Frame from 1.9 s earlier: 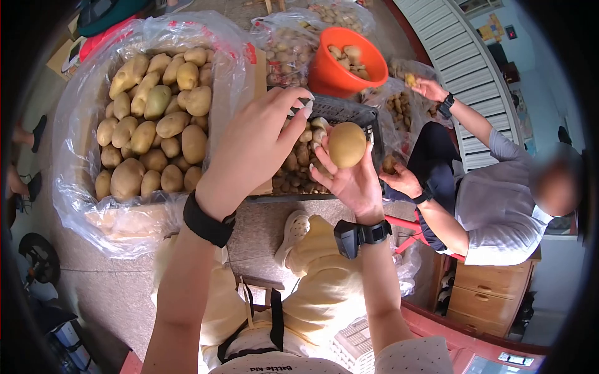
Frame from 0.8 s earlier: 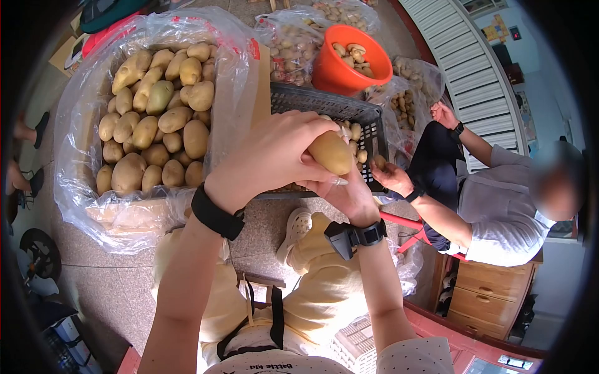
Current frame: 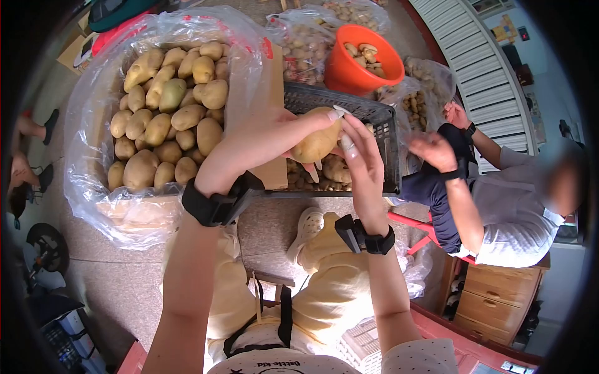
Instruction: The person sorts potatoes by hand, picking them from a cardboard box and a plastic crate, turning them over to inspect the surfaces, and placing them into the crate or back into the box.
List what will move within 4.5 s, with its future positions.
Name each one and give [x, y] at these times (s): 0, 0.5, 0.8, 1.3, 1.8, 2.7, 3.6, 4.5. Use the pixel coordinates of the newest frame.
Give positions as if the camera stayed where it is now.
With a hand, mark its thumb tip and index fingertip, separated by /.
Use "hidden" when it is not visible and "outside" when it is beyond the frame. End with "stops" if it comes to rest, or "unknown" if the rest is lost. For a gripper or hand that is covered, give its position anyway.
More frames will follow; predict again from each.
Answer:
smooth oval yellow potato: [315, 137] [315, 148] [320, 147] [328, 143] [335, 152] [182, 141] stops
left hand: [328, 119]/[315, 142] [330, 128]/[292, 159] [332, 131]/[292, 160] [340, 122]/[306, 150] [350, 171]/[317, 145] [182, 156]/[176, 129] [348, 181]/[332, 181] [321, 107]/[308, 116]
right hand: [337, 151]/[348, 114] [306, 175]/[332, 120] [307, 171]/[331, 118] [310, 171]/[336, 120] [299, 176]/[344, 132] [307, 167]/[360, 113] [350, 151]/[345, 161] [349, 162]/[347, 172]

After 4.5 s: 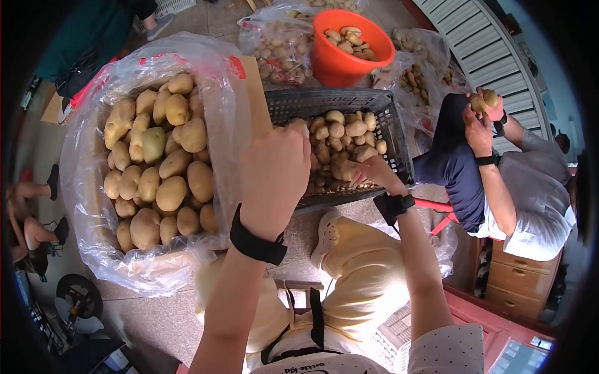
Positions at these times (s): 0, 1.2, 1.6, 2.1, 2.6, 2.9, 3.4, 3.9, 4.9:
roundish tan potato: hidden hidden hidden [339, 129] [344, 170] [355, 175] [362, 169] [354, 162] [338, 173]
left hand: [306, 132]/[295, 142] [301, 122]/[290, 134] [294, 117]/[284, 130] [296, 125]/[286, 133] [300, 136]/[292, 136] [304, 146]/[295, 129] [338, 167]/[336, 140] [355, 190]/[346, 149] [337, 153]/[322, 199]
right hand: [354, 166]/[354, 176] [339, 142]/[340, 122] [335, 138]/[337, 122] [331, 137]/[343, 117] [360, 177]/[338, 149] [381, 171]/[338, 159] [384, 157]/[327, 161] [372, 162]/[316, 177] [356, 184]/[337, 160]

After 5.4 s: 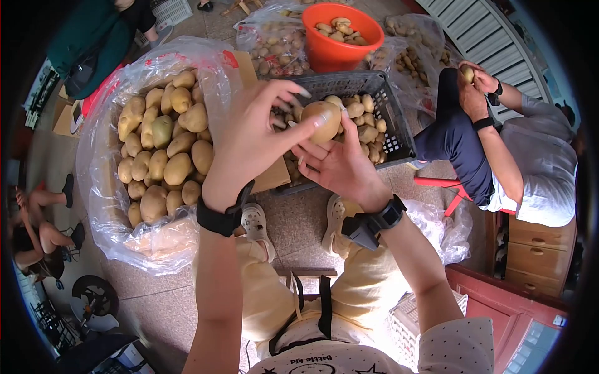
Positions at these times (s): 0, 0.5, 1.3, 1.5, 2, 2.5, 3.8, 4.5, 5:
roundish tan potato: [320, 121] [327, 122] [295, 110] [219, 91] [150, 118] [171, 129] stops
left hand: [312, 114]/[292, 99] [330, 152]/[330, 99] [312, 135]/[289, 94] [239, 102]/[209, 75] [162, 108]/[137, 113] [177, 137]/[164, 120] [216, 86]/[207, 73] [217, 91]/[207, 74] [261, 102]/[260, 79]
right hand: [343, 112]/[296, 129] [348, 112]/[295, 131] [370, 104]/[342, 106] [366, 104]/[337, 108] [352, 102]/[328, 107] [359, 103]/[338, 106] [311, 149]/[303, 140] [294, 148]/[297, 132] [323, 120]/[306, 121]

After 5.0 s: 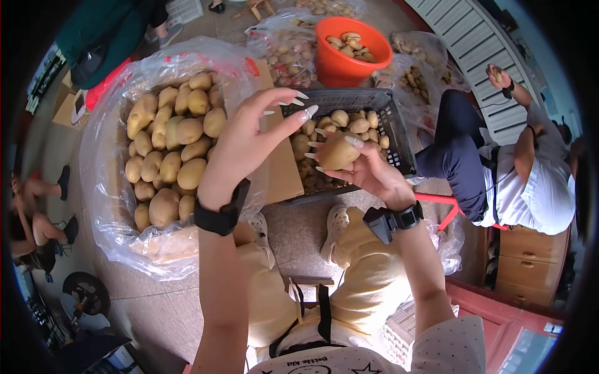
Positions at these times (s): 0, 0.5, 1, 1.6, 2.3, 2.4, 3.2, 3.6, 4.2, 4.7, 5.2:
large yellow-brown potato: [338, 151] [355, 155] [355, 161] [350, 153] [329, 158] [329, 158] [343, 145] [328, 148] [335, 154] [346, 148] [351, 141]
left hand: [298, 119]/[296, 96] [346, 186]/[361, 118] [353, 197]/[362, 137] [358, 192]/[365, 124] [326, 179]/[351, 130] [327, 180]/[349, 129] [350, 181]/[350, 119] [329, 172]/[339, 121] [336, 177]/[343, 125] [351, 180]/[343, 122] [348, 177]/[347, 111]
right hand: [349, 140]/[328, 138] [387, 130]/[326, 136] [391, 133]/[325, 144] [377, 137]/[338, 139] [345, 156]/[325, 152] [346, 155]/[325, 153] [368, 135]/[329, 137] [362, 140]/[341, 141] [350, 148]/[331, 151] [365, 138]/[331, 139] [374, 132]/[329, 136]

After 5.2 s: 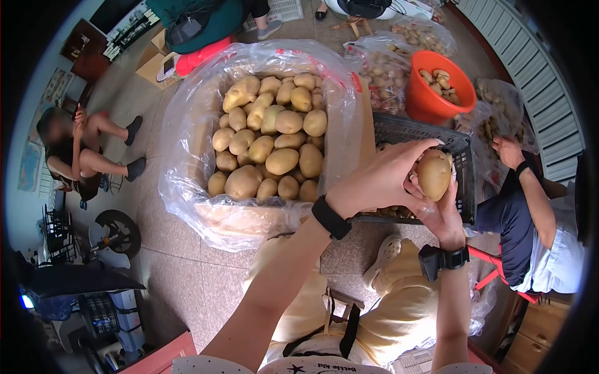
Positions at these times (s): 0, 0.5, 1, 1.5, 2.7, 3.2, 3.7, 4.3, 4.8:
large yellow-brown potato: [433, 174] [415, 159] [225, 158] hidden [228, 161] stops
left hand: [426, 203]/[439, 146] [415, 192]/[424, 132] [239, 163]/[212, 151] [238, 119]/[233, 105] [411, 226]/[412, 212] [423, 251]/[413, 230] [420, 240]/[412, 225] [428, 237]/[431, 212] [426, 248]/[422, 225]
right hand: [453, 172]/[415, 165] [448, 172]/[409, 166] [450, 171]/[411, 167] [450, 169]/[428, 162] [403, 193]/[405, 192] [401, 190]/[402, 190] [398, 188]/[402, 186] [398, 192]/[399, 185] [394, 195]/[394, 192]

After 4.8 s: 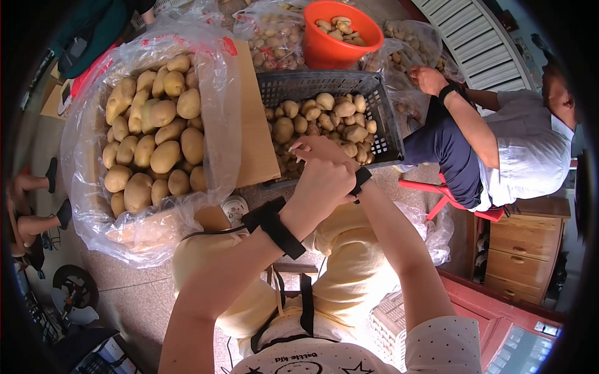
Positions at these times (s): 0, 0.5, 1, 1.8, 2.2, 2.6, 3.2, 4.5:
left hand: [349, 201]/[335, 178] [352, 197]/[342, 179] [347, 197]/[345, 176] [352, 189]/[345, 166] [355, 191]/[344, 171] [354, 196]/[346, 173] [342, 192]/[340, 179] [355, 194]/[347, 183]
right hand: [297, 154]/[298, 150] [298, 150]/[298, 148] [300, 140]/[301, 134] [305, 117]/[301, 106] [305, 120]/[301, 107] [301, 141]/[296, 126] [302, 148]/[301, 141] [303, 133]/[297, 122]

